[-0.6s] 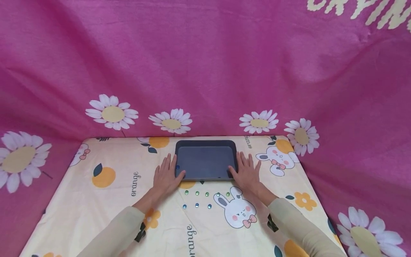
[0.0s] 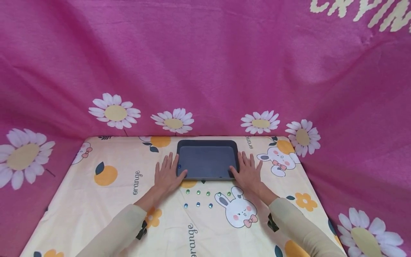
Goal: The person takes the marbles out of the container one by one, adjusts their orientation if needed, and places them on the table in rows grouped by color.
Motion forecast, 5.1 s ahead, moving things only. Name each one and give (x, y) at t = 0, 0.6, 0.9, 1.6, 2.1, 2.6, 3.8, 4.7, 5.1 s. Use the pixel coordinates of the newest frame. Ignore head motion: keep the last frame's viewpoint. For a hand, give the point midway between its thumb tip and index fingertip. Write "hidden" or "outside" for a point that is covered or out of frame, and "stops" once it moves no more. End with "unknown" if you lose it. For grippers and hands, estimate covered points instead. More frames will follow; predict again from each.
blue glass marble: (180, 166) (180, 166) (180, 166) (180, 166) (181, 167) (181, 168) (217, 173) (224, 209) (223, 209)
right hand: (236, 158) (212, 161) (198, 159) (183, 162) (182, 163) (184, 164) (218, 170) (225, 207) (223, 206)

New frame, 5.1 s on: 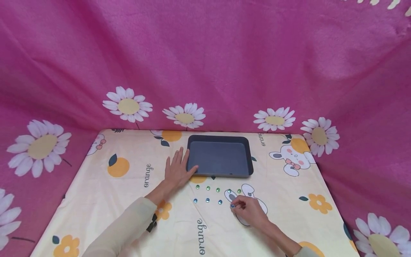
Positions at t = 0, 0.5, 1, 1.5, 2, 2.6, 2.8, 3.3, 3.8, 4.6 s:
right hand: (233, 204) (231, 202) (232, 202) (232, 189) (215, 160) (197, 165) (194, 166) (193, 168) (195, 169) (232, 171)

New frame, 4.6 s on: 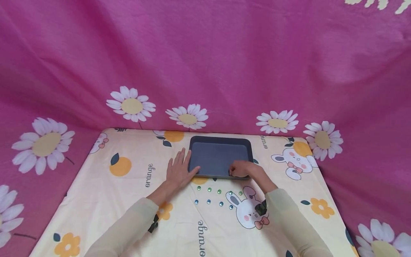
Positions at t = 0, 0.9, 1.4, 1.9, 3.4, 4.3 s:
blue glass marble: hidden hidden hidden hidden (252, 190) (247, 206)
right hand: (234, 173) (242, 170) (241, 174) (238, 171) (251, 188) (246, 203)

